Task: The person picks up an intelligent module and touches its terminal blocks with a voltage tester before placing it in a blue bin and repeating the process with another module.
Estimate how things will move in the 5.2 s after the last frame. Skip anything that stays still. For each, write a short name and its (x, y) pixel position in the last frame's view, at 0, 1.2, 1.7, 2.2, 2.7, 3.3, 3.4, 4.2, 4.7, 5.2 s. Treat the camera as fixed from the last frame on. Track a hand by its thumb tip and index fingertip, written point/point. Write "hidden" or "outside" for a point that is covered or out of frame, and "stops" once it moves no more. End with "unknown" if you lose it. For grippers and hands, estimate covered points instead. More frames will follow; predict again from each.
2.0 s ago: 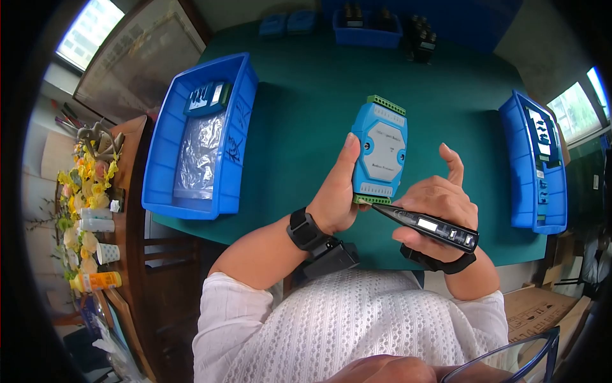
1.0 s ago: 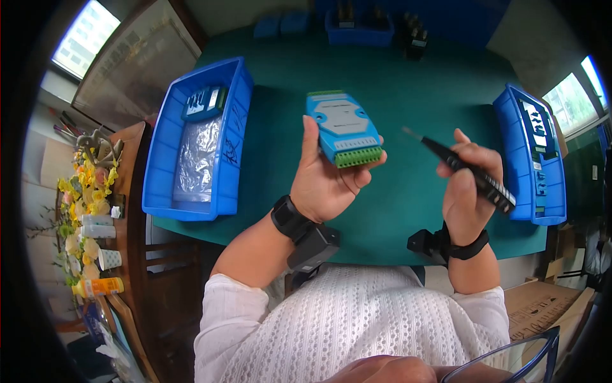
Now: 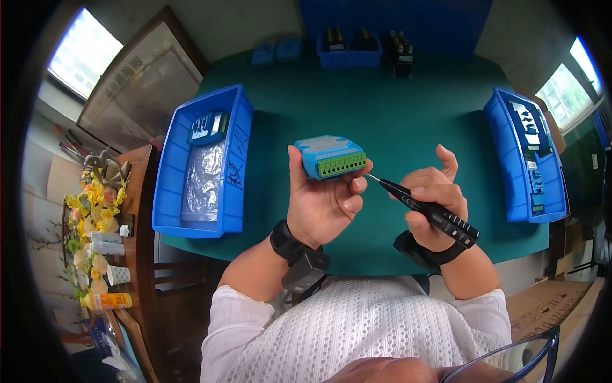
black voltage tester pen: (428, 211) (428, 210) (428, 215) (428, 219) (426, 221) (426, 223) (421, 222) (422, 224) (421, 227) (469, 178)
left hand: (284, 147)/(353, 148) (289, 148)/(355, 147) (289, 148)/(355, 146) (291, 150)/(357, 148) (292, 151)/(358, 148) (293, 149)/(357, 148) (294, 150)/(358, 149) (294, 151)/(358, 149) (296, 152)/(358, 150) (275, 152)/(356, 135)
right hand: (396, 216)/(412, 195) (392, 211)/(410, 193) (389, 218)/(409, 196) (389, 222)/(409, 201) (388, 223)/(408, 204) (387, 231)/(408, 205) (384, 231)/(404, 204) (385, 237)/(405, 208) (383, 237)/(403, 211) (494, 182)/(468, 162)

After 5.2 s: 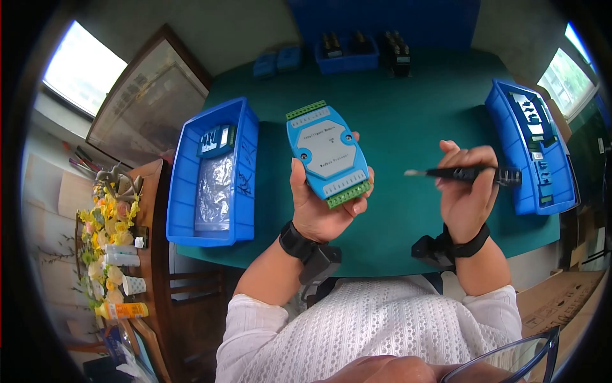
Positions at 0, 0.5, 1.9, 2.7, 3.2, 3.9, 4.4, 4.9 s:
blue module with green terminal blocks: (328, 153) (366, 164) (553, 165) (541, 170) stops
blue module with green terminal blocks: (217, 141) (217, 141) (217, 141) (217, 141) (217, 141) (222, 139) (209, 124) (324, 199)
black voltage tester pen: (467, 174) (494, 150) (571, 177) (554, 166) (602, 164) (503, 120) (464, 124) (479, 129)
left hand: (278, 161)/(356, 140) (381, 206)/(358, 148) (382, 217)/(370, 156) (385, 208)/(376, 156) (383, 244)/(360, 156) (212, 159)/(212, 129) (205, 149)/(192, 115) (324, 282)/(314, 149)
right hand: (491, 176)/(465, 158) (482, 132)/(478, 117) (557, 193)/(567, 162) (551, 185)/(549, 159) (596, 155)/(594, 138) (511, 118)/(493, 95) (463, 118)/(447, 108) (482, 122)/(465, 113)

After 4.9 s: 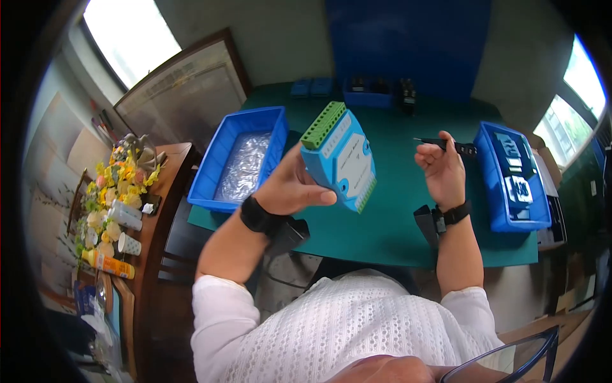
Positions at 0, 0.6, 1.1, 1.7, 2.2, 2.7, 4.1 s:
blue module with green terminal blocks: (339, 158) (376, 175) (379, 174) (381, 177) stops
black voltage tester pen: (449, 146) (454, 146) (447, 163) (450, 169) (446, 174) (447, 173) (442, 175)
left hand: (333, 199)/(339, 130) (372, 172)/(385, 156) (375, 186)/(379, 161) (374, 191)/(383, 165) (371, 191)/(383, 165) stops
right hand: (453, 141)/(440, 134) (465, 140)/(444, 135) (455, 161)/(445, 156) (450, 173)/(441, 164) (433, 177)/(432, 167) (435, 177)/(432, 169) (428, 181)/(428, 170)

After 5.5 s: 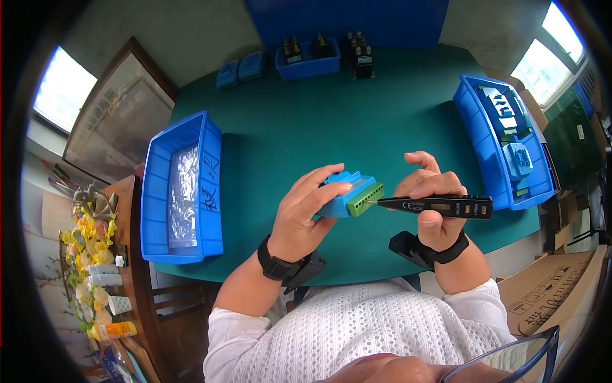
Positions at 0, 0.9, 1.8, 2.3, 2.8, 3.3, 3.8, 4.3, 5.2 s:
blue module with green terminal blocks: (349, 194) (344, 193) (345, 219) (341, 220) (343, 219) (343, 221) (343, 220) (343, 219) (348, 213)
black voltage tester pen: (434, 205) (443, 193) (441, 165) (429, 172) (421, 173) (422, 177) (421, 197) (420, 192) (415, 200)
left hand: (336, 209)/(352, 186) (341, 211)/(341, 176) (342, 215)/(341, 183) (337, 209)/(339, 185) (340, 212)/(340, 187) (342, 214)/(341, 184) (343, 212)/(342, 185) (340, 212)/(341, 185) (348, 217)/(333, 177)
right hand: (418, 232)/(413, 194) (455, 214)/(432, 176) (450, 165)/(429, 150) (417, 176)/(413, 164) (404, 178)/(402, 168) (393, 187)/(399, 178) (390, 198)/(398, 190) (390, 197)/(395, 186) (374, 195)/(395, 186)

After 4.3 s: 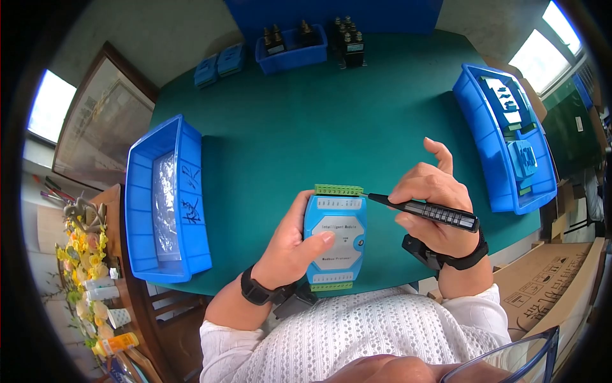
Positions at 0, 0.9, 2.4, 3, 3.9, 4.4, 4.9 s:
black voltage tester pen: (425, 212) (418, 221) (422, 228) (416, 224) (418, 223) (414, 232) (409, 240)
right hand: (388, 217)/(395, 205) (370, 216)/(394, 205) (369, 236)/(403, 213) (375, 219)/(394, 213) (375, 223)/(392, 210) (378, 223)/(386, 219) (376, 229)/(383, 230)

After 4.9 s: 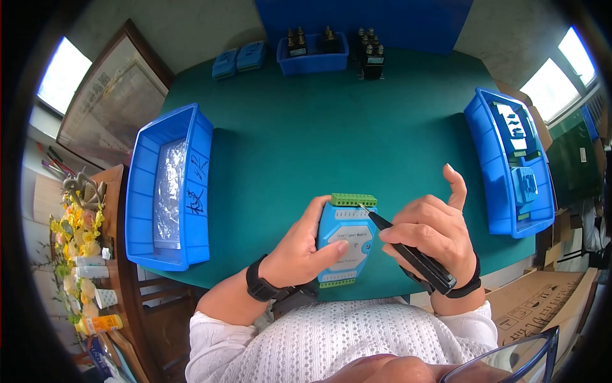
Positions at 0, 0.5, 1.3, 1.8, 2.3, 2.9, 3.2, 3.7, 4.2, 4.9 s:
black voltage tester pen: (413, 252) (420, 244) (415, 247) (412, 253) (416, 254) (411, 247) (415, 248) (410, 246) (407, 256) (405, 261)
right hand: (382, 239)/(390, 239) (381, 237)/(397, 230) (377, 239)/(391, 233) (381, 239)/(388, 242) (384, 237)/(391, 240) (375, 238)/(391, 234) (377, 238)/(394, 236) (366, 247)/(388, 230) (358, 257)/(394, 240) (363, 253)/(395, 247)

